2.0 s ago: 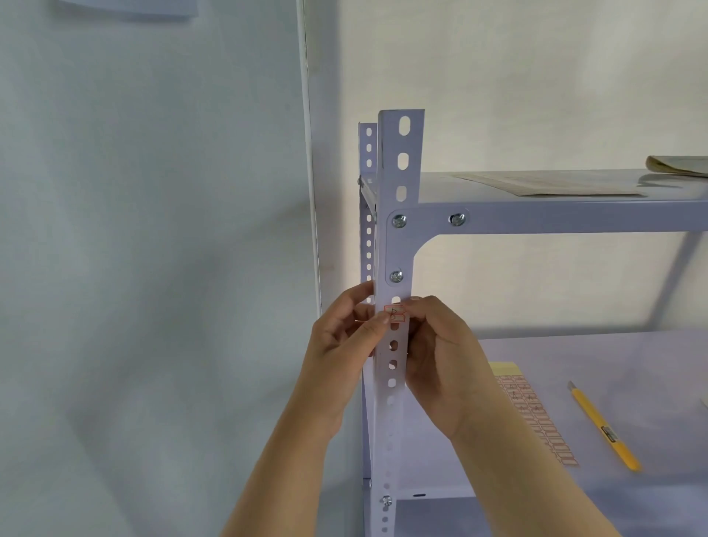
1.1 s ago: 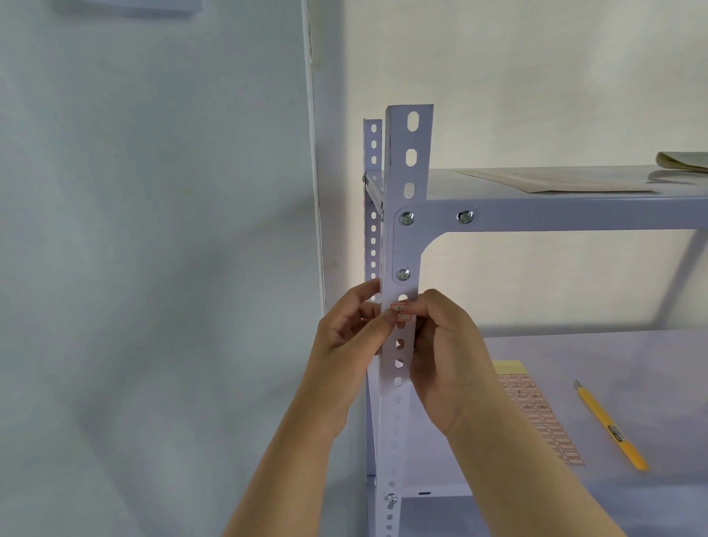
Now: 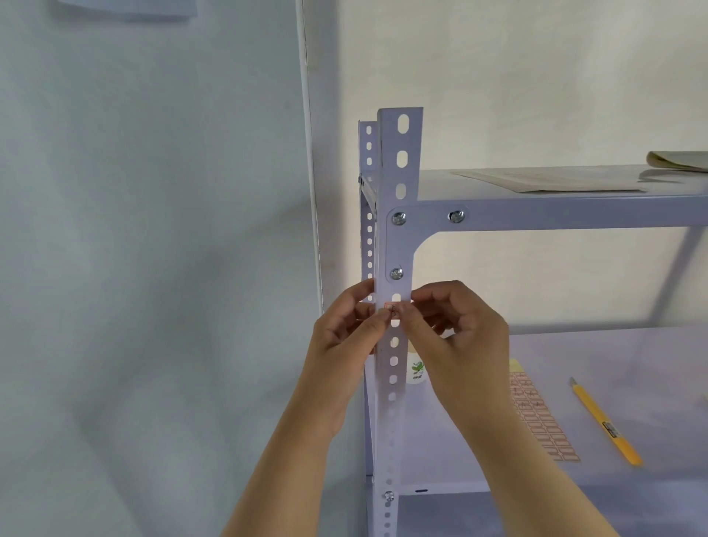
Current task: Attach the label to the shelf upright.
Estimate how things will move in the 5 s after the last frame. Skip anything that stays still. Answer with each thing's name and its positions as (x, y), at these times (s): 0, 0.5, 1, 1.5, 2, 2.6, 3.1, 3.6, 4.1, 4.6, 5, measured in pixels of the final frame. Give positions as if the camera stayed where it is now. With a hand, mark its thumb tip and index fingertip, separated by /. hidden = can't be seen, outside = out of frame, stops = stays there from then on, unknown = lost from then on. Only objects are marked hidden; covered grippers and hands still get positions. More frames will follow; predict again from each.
left hand: (389, 312)/(391, 282) (390, 309)/(391, 281) (396, 306)/(394, 280) (394, 309)/(397, 285) (391, 308)/(394, 283) (395, 308)/(396, 281) (393, 307)/(395, 282) (392, 311)/(404, 287) (395, 307)/(399, 284) (401, 301)/(414, 306) (403, 302)/(410, 300)
right hand: (400, 305)/(407, 303) (412, 301)/(412, 299) (414, 292)/(417, 308) (412, 306)/(415, 309) (406, 307)/(414, 314) (406, 300)/(409, 309) (402, 304)/(395, 319) (396, 304)/(395, 308) (392, 309)/(390, 310) (405, 306)/(396, 311) (403, 306)/(392, 310)

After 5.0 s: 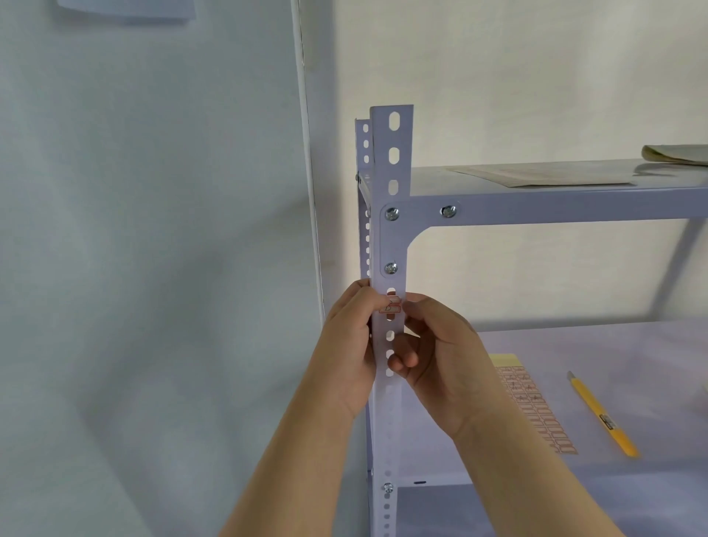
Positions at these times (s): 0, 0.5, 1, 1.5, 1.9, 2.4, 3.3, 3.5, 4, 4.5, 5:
left hand: (397, 296)/(404, 294) (397, 298)/(409, 295) (394, 300)/(408, 291) (399, 300)/(407, 287) (401, 307)/(406, 298) (395, 301)/(403, 293) (379, 312)/(399, 284) (376, 306)/(401, 284) stops
right hand: (398, 300)/(386, 303) (399, 302)/(386, 302) (400, 302)/(386, 303) (400, 306)/(382, 307) (402, 306)/(383, 307) (399, 313)/(387, 314) (408, 301)/(408, 300) (396, 291)/(394, 300) (401, 283)/(404, 294) (400, 291)/(408, 298) (410, 292)/(406, 299)

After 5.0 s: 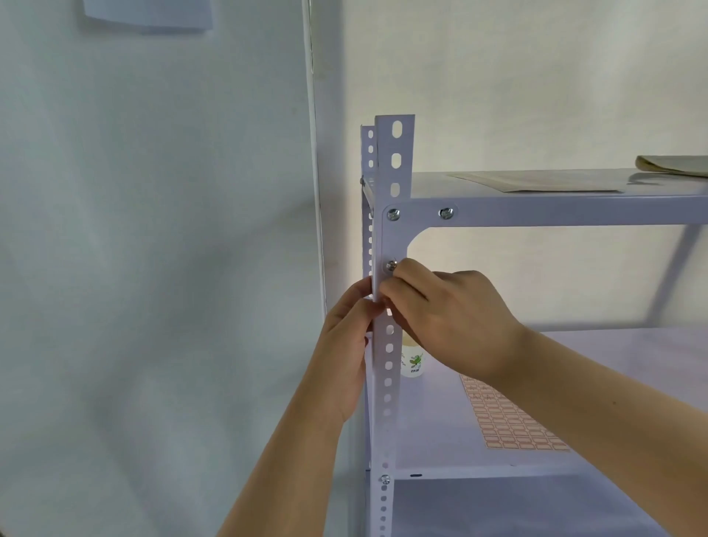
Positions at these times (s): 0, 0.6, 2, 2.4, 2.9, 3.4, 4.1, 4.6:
right hand: (410, 289)/(405, 295) (403, 295)/(399, 299) (395, 293)/(395, 297) (425, 300)/(418, 301) (403, 297)/(397, 305) stops

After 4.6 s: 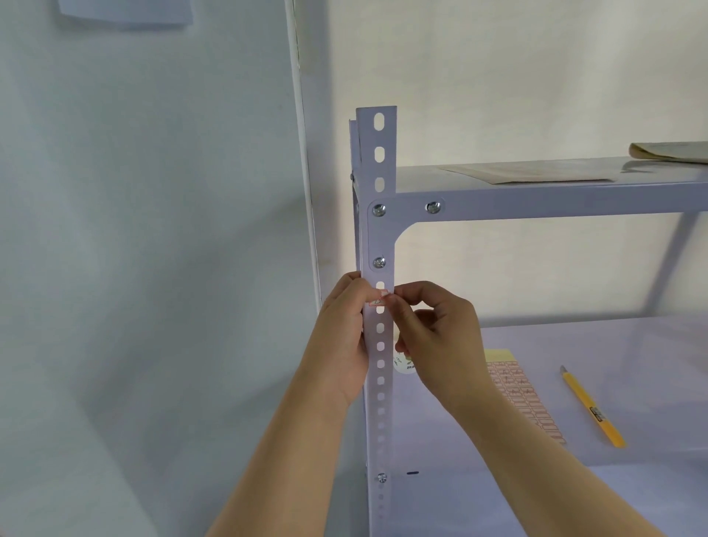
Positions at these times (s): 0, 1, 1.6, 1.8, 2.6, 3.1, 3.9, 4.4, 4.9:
left hand: (383, 290)/(393, 287) (383, 293)/(398, 288) (367, 297)/(390, 286) (369, 293)/(392, 288) (365, 296)/(391, 277) stops
right hand: (393, 295)/(389, 304) (388, 293)/(381, 299) (396, 286)/(392, 296) (395, 281)/(383, 281) (383, 291)/(388, 297) (392, 295)/(378, 282) (383, 292)/(383, 295) (401, 284)/(394, 294) (388, 283)/(394, 292)

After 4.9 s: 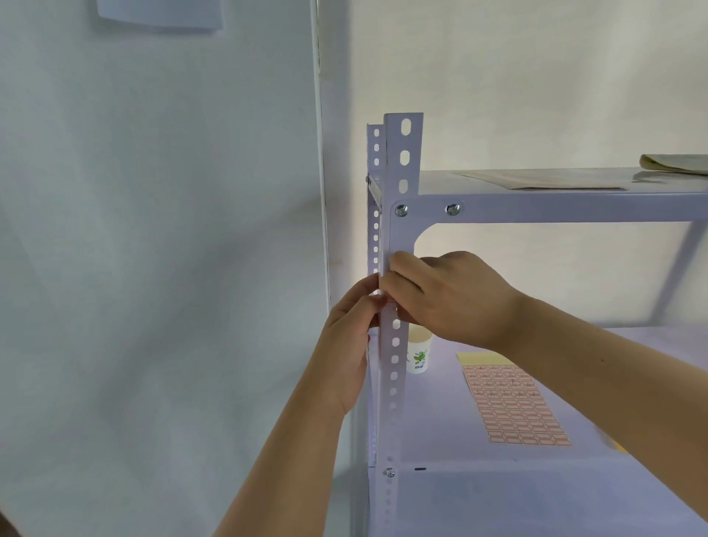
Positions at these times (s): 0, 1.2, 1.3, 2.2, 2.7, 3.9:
left hand: (381, 297)/(404, 282) (390, 295)/(409, 276) (392, 296)/(409, 275) (398, 295)/(406, 286) (383, 304)/(409, 276) (380, 304)/(405, 280)
right hand: (405, 281)/(410, 289) (426, 286)/(424, 287) (428, 294)/(425, 293) (412, 298)/(406, 293) (399, 293)/(396, 293) (401, 291)/(401, 295)

